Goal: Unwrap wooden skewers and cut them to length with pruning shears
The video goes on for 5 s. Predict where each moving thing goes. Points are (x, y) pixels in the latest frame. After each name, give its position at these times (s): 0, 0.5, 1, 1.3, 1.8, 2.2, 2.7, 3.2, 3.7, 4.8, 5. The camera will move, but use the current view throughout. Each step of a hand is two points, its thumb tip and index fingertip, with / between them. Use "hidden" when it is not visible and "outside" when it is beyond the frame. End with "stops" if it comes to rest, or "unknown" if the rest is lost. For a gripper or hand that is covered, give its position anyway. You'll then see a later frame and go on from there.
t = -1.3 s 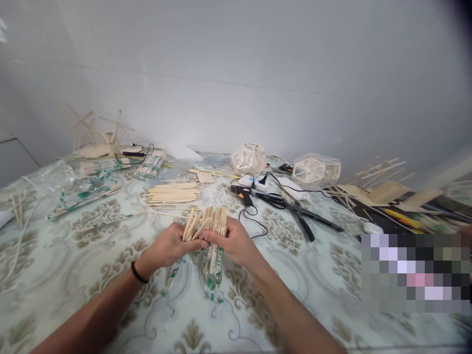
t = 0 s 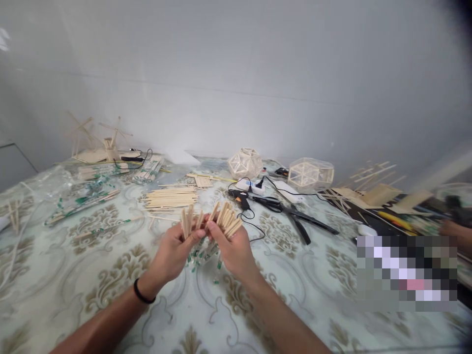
bunch of wooden skewers: (210, 232) (209, 235) (205, 238) (206, 234) (205, 241) (205, 260) (206, 257) (206, 263) (220, 246) (273, 224) (304, 216)
bunch of clear green-printed plastic wrappers: (201, 258) (200, 267) (197, 268) (198, 267) (201, 283) (183, 304) (183, 294) (179, 295) (186, 276) (190, 252) (177, 239)
left hand: (205, 230)/(209, 227) (207, 240)/(190, 252) (202, 246)/(196, 259) (207, 248)/(205, 253) (205, 259)/(213, 250) (215, 289)/(202, 296) (217, 282)/(213, 266) (213, 289)/(216, 265) (211, 279)/(213, 263) (202, 258)/(195, 266) (188, 241)/(186, 250)
right hand: (211, 220)/(208, 229) (202, 227)/(201, 236) (193, 234)/(190, 236) (194, 229)/(194, 234) (197, 226)/(194, 225) (202, 238)/(194, 232) (216, 217)/(212, 226) (230, 211)/(235, 239) (261, 191)/(259, 219) (327, 184)/(336, 210) (370, 171)/(384, 200)

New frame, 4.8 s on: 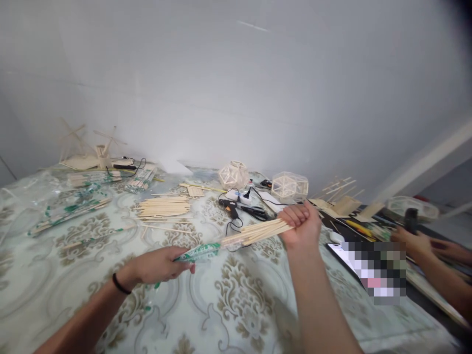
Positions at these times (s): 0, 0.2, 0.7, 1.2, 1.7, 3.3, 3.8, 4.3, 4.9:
bunch of wooden skewers: (260, 231) (284, 223) (242, 241) (211, 228) (207, 235) (159, 209) hidden hidden hidden
bunch of clear green-printed plastic wrappers: (184, 259) (172, 246) (178, 232) (185, 233) (183, 230) (124, 191) (123, 190) (161, 212) (197, 248)
left hand: (196, 264)/(189, 272) (183, 247)/(180, 257) (191, 235)/(184, 251) (194, 235)/(195, 245) (190, 231)/(193, 242) (137, 201)/(135, 208) (138, 199)/(135, 208) (179, 224)/(170, 243) (206, 261)/(193, 268)
right hand: (302, 196)/(309, 218) (332, 186)/(343, 209) (263, 182)/(274, 204) (240, 177)/(244, 200) (233, 186)/(236, 210) (162, 212)/(164, 209) (160, 235)/(159, 207) (172, 223)/(167, 216) (206, 219)/(207, 230)

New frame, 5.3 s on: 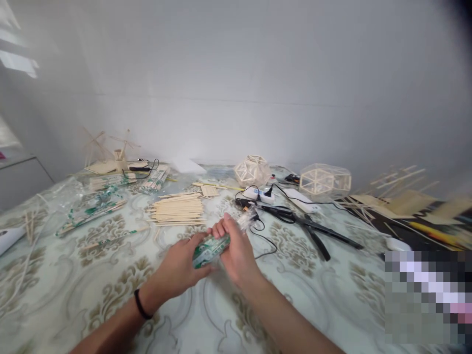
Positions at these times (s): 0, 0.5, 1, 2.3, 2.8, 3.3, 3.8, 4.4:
bunch of clear green-printed plastic wrappers: (211, 250) (197, 243) (194, 247) (171, 269) (169, 282) (171, 282) (175, 292) (173, 283)
left hand: (212, 268)/(210, 241) (189, 253)/(188, 249) (189, 254)/(191, 244) (206, 261)/(207, 253) (201, 242)/(197, 260) (195, 234)/(201, 256) (198, 234)/(198, 270) (202, 239)/(201, 265)
right hand: (224, 213)/(226, 234) (231, 213)/(226, 200) (215, 224)/(200, 213) (193, 246)/(195, 241) (199, 234)/(203, 239) (199, 237)/(201, 236) (191, 244)/(193, 240) (198, 234)/(203, 236)

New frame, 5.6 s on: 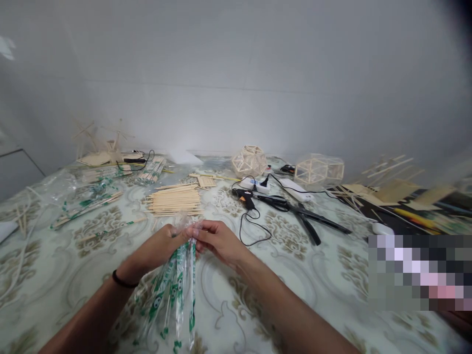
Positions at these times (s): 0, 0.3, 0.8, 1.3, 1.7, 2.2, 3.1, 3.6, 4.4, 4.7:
bunch of clear green-printed plastic wrappers: (176, 280) (179, 281) (177, 281) (173, 275) (169, 271) (171, 274) (188, 264) (209, 236) (193, 230) (196, 234)
left hand: (196, 230)/(198, 250) (198, 232)/(197, 256) (199, 233)/(200, 258) (201, 241)/(197, 264) (203, 244)/(186, 263) (204, 247)/(191, 262) (214, 262)/(194, 282) (210, 247)/(213, 234) (188, 214)/(185, 232) (179, 210)/(184, 240)
right hand: (191, 233)/(187, 234) (190, 233)/(190, 236) (191, 227)/(194, 235) (192, 229)/(192, 228) (202, 226)/(196, 203) (213, 217)/(195, 201) (209, 214)/(205, 223) (237, 187)/(244, 213) (218, 206)/(227, 231) (184, 234)/(192, 236)

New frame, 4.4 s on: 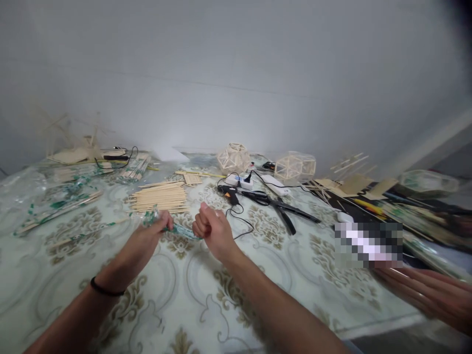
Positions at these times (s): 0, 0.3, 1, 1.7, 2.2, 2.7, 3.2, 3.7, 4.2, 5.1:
bunch of clear green-printed plastic wrappers: (177, 228) (179, 231) (183, 235) (182, 246) (179, 224) (175, 233) (177, 232) (177, 231) (178, 233) (178, 235)
left hand: (171, 212)/(169, 230) (161, 208)/(168, 238) (183, 226)/(181, 219) (191, 248)/(192, 249) (182, 235)/(173, 239) (186, 249)/(176, 235) (180, 234)/(179, 218) (178, 235)/(182, 222) (175, 237)/(185, 223) (178, 235)/(186, 222)
right hand: (201, 203)/(211, 227) (167, 232)/(176, 234) (187, 209)/(193, 215) (189, 217)/(191, 239) (176, 231)/(174, 229) (170, 243)/(172, 247) (178, 221)/(179, 224) stops

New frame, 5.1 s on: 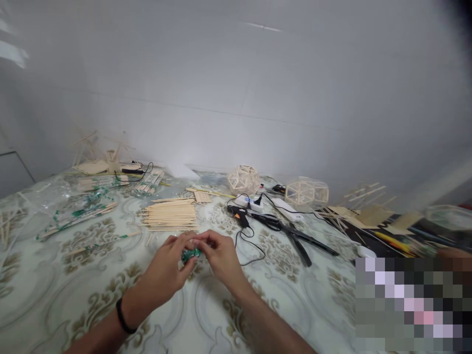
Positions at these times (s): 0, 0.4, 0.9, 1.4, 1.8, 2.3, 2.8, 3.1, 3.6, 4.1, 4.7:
bunch of clear green-printed plastic wrappers: (190, 254) (192, 248) (193, 245) (195, 239) (196, 239) (191, 244) (196, 241) (194, 243) (189, 240) (187, 247) (194, 252)
left hand: (191, 254)/(199, 241) (185, 252)/(196, 242) (187, 248)/(191, 231) (191, 243)/(180, 226) (179, 241)/(180, 240) (179, 238)/(181, 244) (194, 244)/(191, 239) (192, 245)/(188, 244) (189, 243)/(183, 239) (186, 250)/(180, 245) (192, 253)/(195, 246)
right hand: (194, 240)/(192, 241) (184, 252)/(182, 241) (196, 249)/(188, 242) (194, 242)/(198, 220) (192, 243)/(196, 225) (188, 254)/(184, 231) (190, 243)/(202, 244) (188, 253)/(200, 250) (188, 246)/(188, 249) (188, 251)/(184, 241) (197, 252)/(199, 245)

